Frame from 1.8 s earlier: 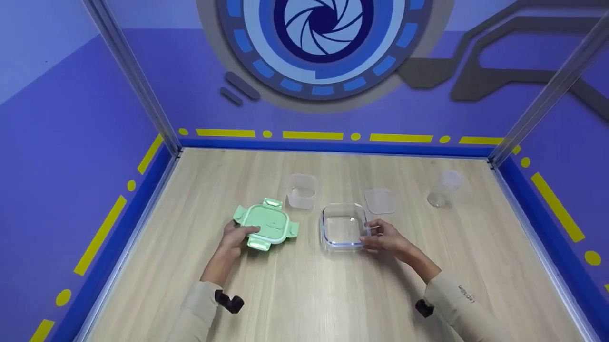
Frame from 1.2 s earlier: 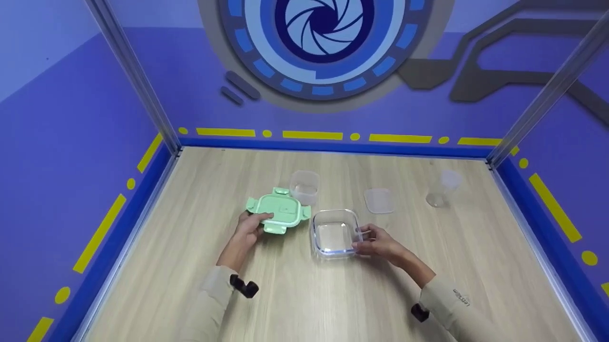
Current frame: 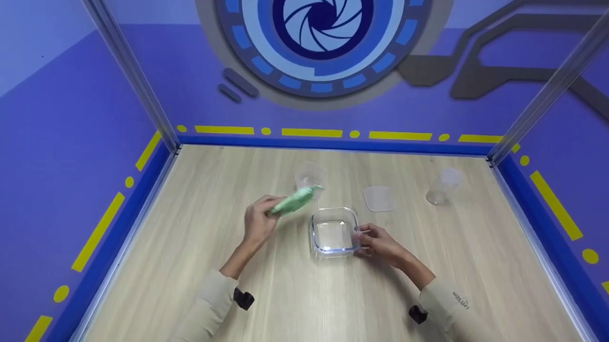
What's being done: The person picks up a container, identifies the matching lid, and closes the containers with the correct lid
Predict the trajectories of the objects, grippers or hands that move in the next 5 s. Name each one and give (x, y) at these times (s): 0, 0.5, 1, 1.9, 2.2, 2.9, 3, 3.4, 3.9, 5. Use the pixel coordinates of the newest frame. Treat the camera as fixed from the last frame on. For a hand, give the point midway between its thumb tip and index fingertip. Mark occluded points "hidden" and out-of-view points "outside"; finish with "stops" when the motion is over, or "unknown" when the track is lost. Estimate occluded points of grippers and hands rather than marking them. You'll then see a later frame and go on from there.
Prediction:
green lid with locking flaps: (295, 200) (328, 221) (328, 228) stops
left hand: (288, 208) (328, 229) (323, 250) (319, 230) (318, 229) (320, 232) (326, 233) (332, 243) stops

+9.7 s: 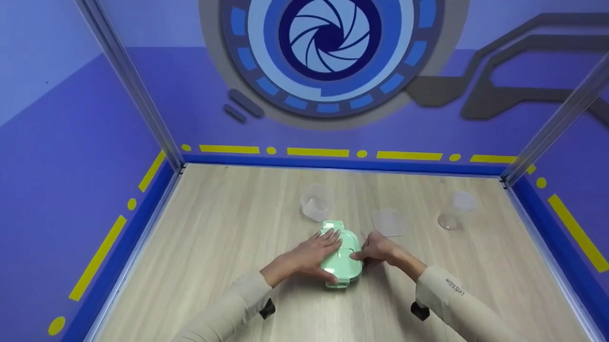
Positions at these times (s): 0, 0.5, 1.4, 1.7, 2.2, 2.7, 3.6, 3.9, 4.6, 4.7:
right hand: (357, 262) (358, 267) (361, 253) (362, 263) (372, 252) (369, 251) (365, 262) stops

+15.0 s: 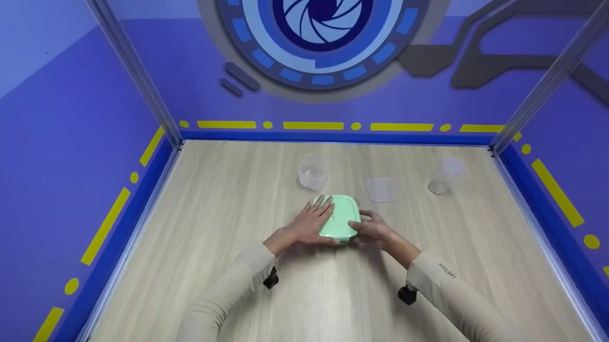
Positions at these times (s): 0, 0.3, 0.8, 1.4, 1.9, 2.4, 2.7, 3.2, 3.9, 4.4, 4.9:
green lid with locking flaps: (336, 217) (339, 212) (345, 193) (344, 183) (346, 173) (347, 162) stops
square glass container: (336, 226) (339, 221) (344, 202) (343, 193) (345, 182) (347, 171) stops
left hand: (338, 224) (323, 215) (282, 216) (267, 218) (263, 222) (262, 222) (261, 222) (270, 215) (280, 190) (296, 174) (310, 172)
right hand: (357, 220) (362, 213) (369, 196) (358, 201) (361, 192) (361, 183) (364, 182) (375, 191) (397, 198) stops

